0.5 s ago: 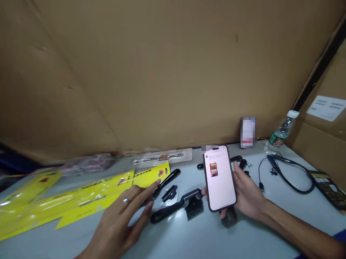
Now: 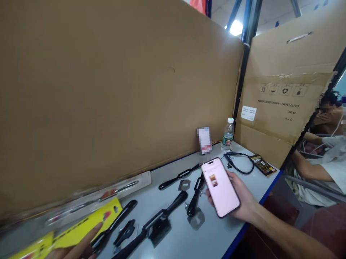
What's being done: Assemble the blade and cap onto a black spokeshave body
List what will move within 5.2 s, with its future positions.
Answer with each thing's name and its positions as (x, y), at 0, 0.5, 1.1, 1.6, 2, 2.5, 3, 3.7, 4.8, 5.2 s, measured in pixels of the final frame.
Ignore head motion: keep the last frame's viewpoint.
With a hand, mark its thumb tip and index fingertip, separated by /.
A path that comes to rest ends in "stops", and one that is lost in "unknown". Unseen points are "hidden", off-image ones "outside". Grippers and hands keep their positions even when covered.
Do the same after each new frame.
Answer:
black smartphone: (220, 187) (244, 166) (232, 171) stops
black spokeshave body: (155, 222) (155, 222) (155, 222) (155, 222) (152, 222) (151, 221) (151, 223) (152, 224) (154, 230) (153, 230)
slotted steel blade: hidden hidden hidden hidden hidden (158, 231) (161, 230) (154, 230) (155, 221) (155, 221)
black spokeshave cap: (161, 230) (161, 230) (161, 230) (161, 230) (156, 234) (172, 253) (172, 257) stops
right hand: (222, 170)/(208, 180) (243, 161)/(244, 161) (225, 172)/(226, 175) (163, 228)/(161, 233) (160, 230)/(153, 227) (170, 235)/(170, 237) (168, 227)/(160, 225) (160, 227)/(168, 236) (162, 226)/(154, 227) (171, 194)/(165, 199)

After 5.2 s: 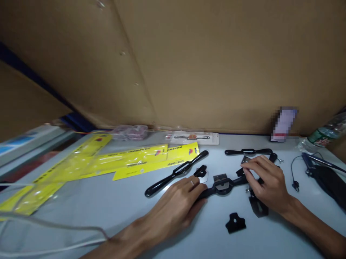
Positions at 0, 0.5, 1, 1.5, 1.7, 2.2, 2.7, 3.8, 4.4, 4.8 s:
black spokeshave body: (222, 186) (224, 187) (224, 189) (224, 194) (224, 194) (225, 199) (225, 194) (220, 188) stops
slotted steel blade: (220, 178) (220, 178) (220, 178) (220, 178) (220, 178) (220, 178) (221, 174) (221, 194) (228, 181) (234, 173)
left hand: (203, 197)/(208, 192) (201, 191)/(210, 190) (200, 195)/(207, 197) (202, 198)/(202, 209) (204, 197)/(205, 199) (202, 208)/(207, 209) (201, 203)/(207, 206) (204, 196)/(217, 182) (205, 193)/(213, 180) (205, 193)/(210, 189)
right hand: (247, 168)/(240, 169) (249, 167)/(243, 169) (251, 165)/(245, 167) (250, 165)/(244, 168) (250, 166)/(242, 169) (232, 176)/(228, 174) (224, 177)/(223, 169) (226, 187)/(222, 188) (234, 189)/(226, 192) (237, 170)/(239, 178)

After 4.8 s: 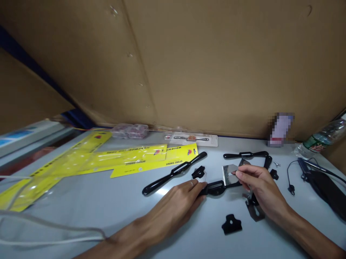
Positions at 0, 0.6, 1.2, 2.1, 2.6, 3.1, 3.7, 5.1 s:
slotted steel blade: (230, 174) (217, 193) (217, 189) (217, 191) (218, 193) (217, 194) (217, 195) (216, 188)
left hand: (201, 194)/(207, 190) (205, 196)/(210, 190) (200, 198)/(215, 187) (194, 200)/(215, 196) (186, 204)/(216, 193) (186, 203)/(215, 195) (195, 198)/(217, 185) (189, 201)/(216, 190)
right hand: (234, 172)/(236, 180) (228, 199)/(219, 193) (223, 192)/(216, 179) (221, 198)/(210, 180) (221, 200)/(210, 183) (221, 201)/(210, 184) (222, 202)/(210, 179) (222, 192)/(212, 178)

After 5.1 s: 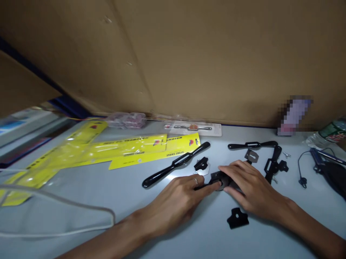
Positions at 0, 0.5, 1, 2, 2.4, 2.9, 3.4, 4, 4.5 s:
black spokeshave cap: (237, 219) (237, 219) (237, 219) (233, 199) (225, 178) (222, 184) (220, 183) (221, 184) hidden
left hand: (193, 194)/(221, 183) (193, 192)/(220, 186) (192, 191)/(219, 187) (191, 192)/(220, 187) (202, 189)/(218, 182) (202, 189)/(211, 194) (205, 189)/(216, 181) (202, 188)/(217, 185) (204, 189)/(217, 185)
right hand: (228, 185)/(217, 171) (228, 189)/(217, 172) (228, 190)/(217, 172) (234, 196)/(231, 203) (235, 176)/(235, 181) (228, 193)/(228, 201) (227, 189)/(225, 186) (223, 194)/(220, 184) (233, 192)/(225, 190)

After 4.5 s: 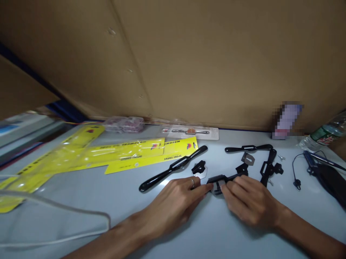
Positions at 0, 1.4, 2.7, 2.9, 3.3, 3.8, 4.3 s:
black spokeshave cap: hidden (228, 193) (217, 186) (216, 187) (217, 186) (218, 186) (218, 183)
left hand: (201, 192)/(215, 189) (198, 192)/(213, 191) (203, 194)/(213, 183) (203, 194)/(213, 184) (199, 194)/(218, 184) (190, 194)/(219, 189) (194, 189)/(217, 184)
right hand: (230, 194)/(222, 193) (238, 194)/(229, 202) (230, 193)/(219, 193) (230, 193)/(219, 193) (230, 191)/(219, 191) (246, 164)/(241, 165) (239, 179)/(232, 178)

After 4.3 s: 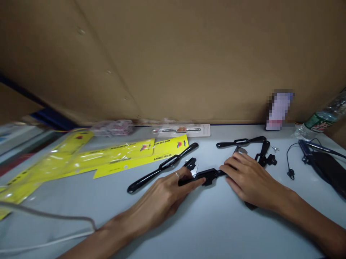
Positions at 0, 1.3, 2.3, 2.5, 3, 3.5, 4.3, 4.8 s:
black spokeshave body: (207, 175) (205, 178) (204, 180) (204, 180) stops
left hand: (183, 186)/(206, 180) (189, 185)/(201, 178) (190, 185)/(201, 181) (190, 187)/(200, 181) (188, 184)/(197, 179) (185, 186)/(194, 182) (191, 186)/(201, 182) (189, 183)/(200, 182)
right hand: (229, 173)/(223, 172) (224, 174)/(216, 176) (224, 177)/(217, 176) (224, 177)/(217, 177) (223, 178)/(216, 178) (224, 177)/(215, 181) (225, 178)/(215, 176) (225, 175)/(223, 182)

